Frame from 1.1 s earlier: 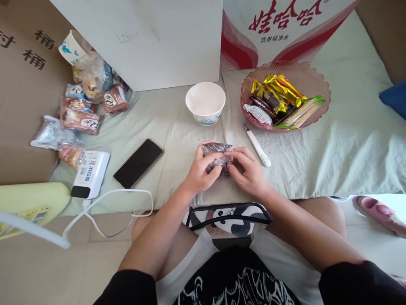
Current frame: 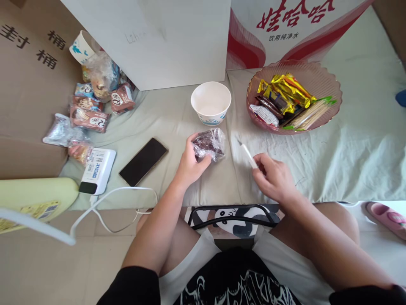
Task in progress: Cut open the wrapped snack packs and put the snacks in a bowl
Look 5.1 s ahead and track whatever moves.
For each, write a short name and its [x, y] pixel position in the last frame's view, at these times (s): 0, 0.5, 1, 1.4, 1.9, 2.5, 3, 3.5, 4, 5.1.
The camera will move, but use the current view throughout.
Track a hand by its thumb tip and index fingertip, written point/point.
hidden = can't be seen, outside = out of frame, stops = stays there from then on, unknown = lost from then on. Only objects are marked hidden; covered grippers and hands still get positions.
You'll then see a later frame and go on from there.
white utility knife: [249, 156] [237, 155] [229, 167] [255, 149] stops
dark brown snack pack: [208, 146] [221, 152] [222, 154] [223, 157] [225, 166] [227, 166] [224, 173] [228, 182] [317, 111] [317, 83]
clear plastic wrap: [211, 145] [221, 151] [223, 154] [224, 156] [217, 165] [219, 172] [217, 184] [215, 178] [226, 176] [222, 182]
left hand: [212, 154]/[198, 134] [224, 159]/[222, 153] unknown
right hand: [253, 168]/[251, 166] [237, 164]/[233, 161] [238, 175]/[236, 187] [263, 154]/[258, 149] [248, 170]/[241, 175] [242, 180]/[234, 179] [227, 180]/[224, 166] [235, 183]/[225, 176] [316, 116]/[341, 100] [236, 159]/[237, 144]

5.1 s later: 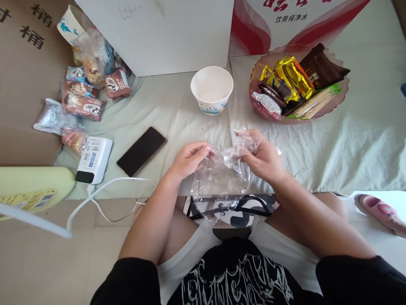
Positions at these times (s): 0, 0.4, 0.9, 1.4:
clear plastic wrap: [222, 172] [227, 147] [235, 148] [225, 155]
left hand: [214, 147]/[210, 156] [193, 129]/[190, 135] [222, 175]/[218, 158] [200, 172]/[198, 180]
right hand: [237, 148]/[238, 133] [260, 139]/[272, 122] [271, 140]/[284, 136] [300, 146]/[306, 134]

